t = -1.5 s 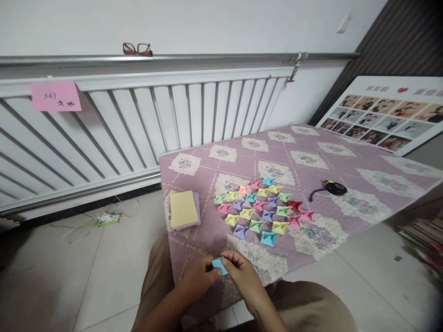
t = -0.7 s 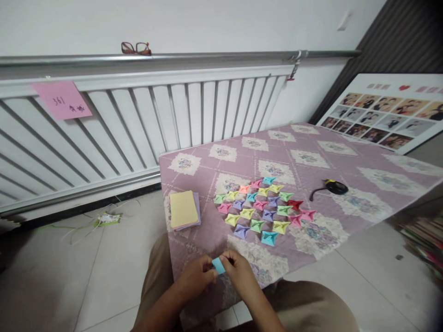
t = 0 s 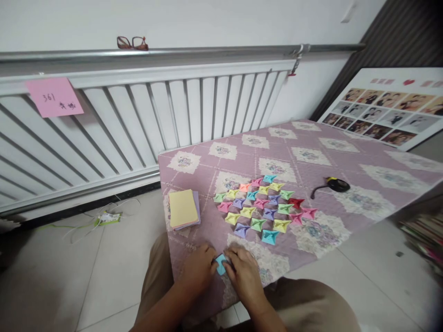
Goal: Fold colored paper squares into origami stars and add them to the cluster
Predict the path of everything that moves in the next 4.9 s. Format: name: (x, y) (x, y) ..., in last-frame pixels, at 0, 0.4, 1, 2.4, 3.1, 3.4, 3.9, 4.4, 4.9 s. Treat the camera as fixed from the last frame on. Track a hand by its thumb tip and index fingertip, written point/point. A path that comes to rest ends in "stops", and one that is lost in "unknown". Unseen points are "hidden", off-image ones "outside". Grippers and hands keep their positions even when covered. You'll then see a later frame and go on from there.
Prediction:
left hand: (216, 262)/(217, 259) (216, 262)/(220, 261) (215, 260)/(215, 266) (213, 278)/(220, 266) (216, 285)/(220, 271) (216, 287)/(220, 272) (216, 272)/(219, 272) (219, 267)/(218, 262) (218, 267)/(218, 265)
right hand: (227, 261)/(224, 253) (227, 263)/(224, 259) (229, 264)/(227, 267) (231, 276)/(222, 268) (227, 279)/(219, 270) (228, 283)/(220, 273) (227, 269)/(226, 272) (227, 268)/(226, 262) (228, 266)/(227, 266)

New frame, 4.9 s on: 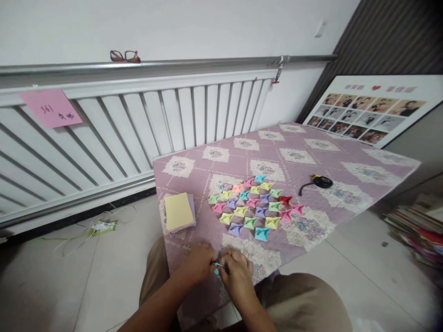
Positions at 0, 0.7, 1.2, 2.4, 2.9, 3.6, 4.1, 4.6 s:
left hand: (214, 266)/(214, 264) (212, 265)/(211, 268) (208, 265)/(209, 270) (209, 261)/(207, 263) (215, 275)/(215, 273) (207, 277)/(213, 268) (205, 276)/(212, 268) (200, 273)/(206, 271)
right hand: (223, 263)/(222, 264) (223, 265)/(219, 268) (223, 266)/(223, 269) (222, 262)/(224, 267) (225, 276)/(215, 268) (219, 284)/(212, 267) (223, 284)/(216, 268) (224, 265)/(221, 264)

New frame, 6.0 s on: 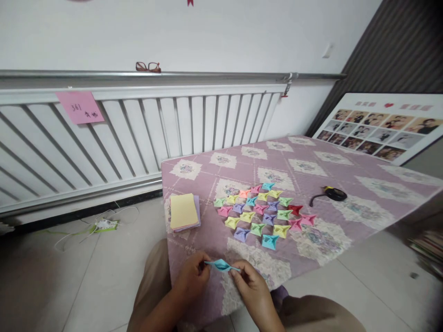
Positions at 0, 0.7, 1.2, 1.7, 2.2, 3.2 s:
light blue origami paper: (221, 266) (218, 269) (214, 268) (214, 266) (219, 268) (250, 256)
left hand: (206, 266)/(210, 267) (206, 269)/(213, 265) (207, 267)/(211, 269) (207, 267)/(211, 268) (208, 268)/(213, 265) (238, 256)/(240, 259)
right hand: (231, 268)/(230, 272) (230, 271)/(226, 274) (222, 268)/(217, 267) (223, 264)/(213, 263) (236, 267)/(232, 265) (276, 262)/(270, 261)

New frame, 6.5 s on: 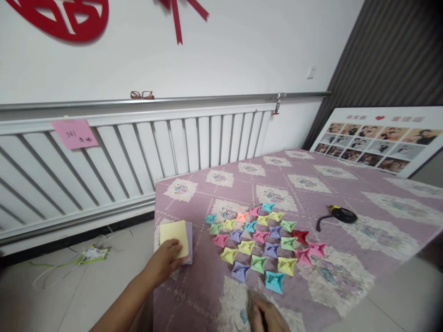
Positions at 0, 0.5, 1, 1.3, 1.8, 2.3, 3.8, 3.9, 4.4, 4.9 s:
yellow paper square: (174, 238) (171, 236) (182, 265) (203, 320) (204, 315) (204, 310) (207, 311) (205, 313) stops
left hand: (182, 257)/(184, 250) (177, 251)/(181, 253) (183, 283)/(186, 290) outside (188, 331)/outside (190, 314)/(186, 327) (193, 330)/(198, 331) outside/(196, 331) outside/(195, 325) outside

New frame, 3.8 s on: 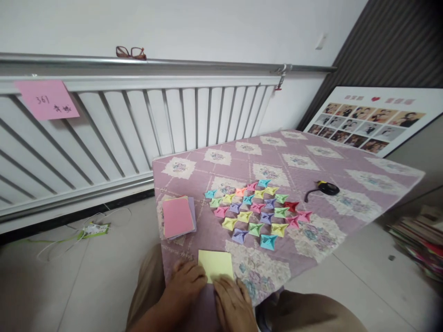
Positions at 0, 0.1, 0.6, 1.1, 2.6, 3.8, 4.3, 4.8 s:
left hand: (202, 280)/(206, 281) (199, 284)/(205, 281) (201, 283)/(204, 277) (204, 283)/(204, 286) (200, 271)/(199, 275) (199, 263)/(203, 252) (208, 270)/(200, 242) unknown
right hand: (222, 295)/(212, 282) (229, 293)/(221, 279) (215, 279)/(210, 276) (217, 281)/(212, 284) (215, 285)/(206, 282) (222, 268)/(223, 276) (226, 268)/(227, 274) (223, 283)/(218, 282)

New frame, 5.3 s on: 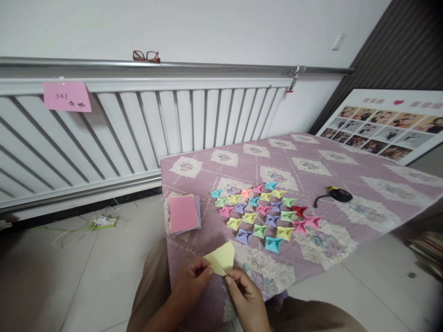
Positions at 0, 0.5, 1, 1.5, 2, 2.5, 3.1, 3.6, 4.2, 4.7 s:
yellow paper square: (220, 260) (217, 261) (219, 258) (220, 259) (221, 260) (220, 266) (216, 269) stops
left hand: (211, 269)/(210, 276) (206, 269)/(206, 262) (218, 269)/(218, 267) (217, 270)/(219, 269) (207, 255)/(211, 269) (212, 266)/(215, 270) (208, 272)/(210, 277) (210, 278)/(211, 282) (209, 276)/(215, 252) (215, 276)/(218, 259)
right hand: (225, 276)/(222, 276) (222, 272)/(226, 275) (223, 269)/(231, 264) (218, 272)/(219, 278) (218, 270)/(219, 280) (219, 278)/(225, 292) (224, 281)/(218, 285) (224, 282)/(218, 285) (222, 272)/(222, 253) (224, 273)/(219, 260)

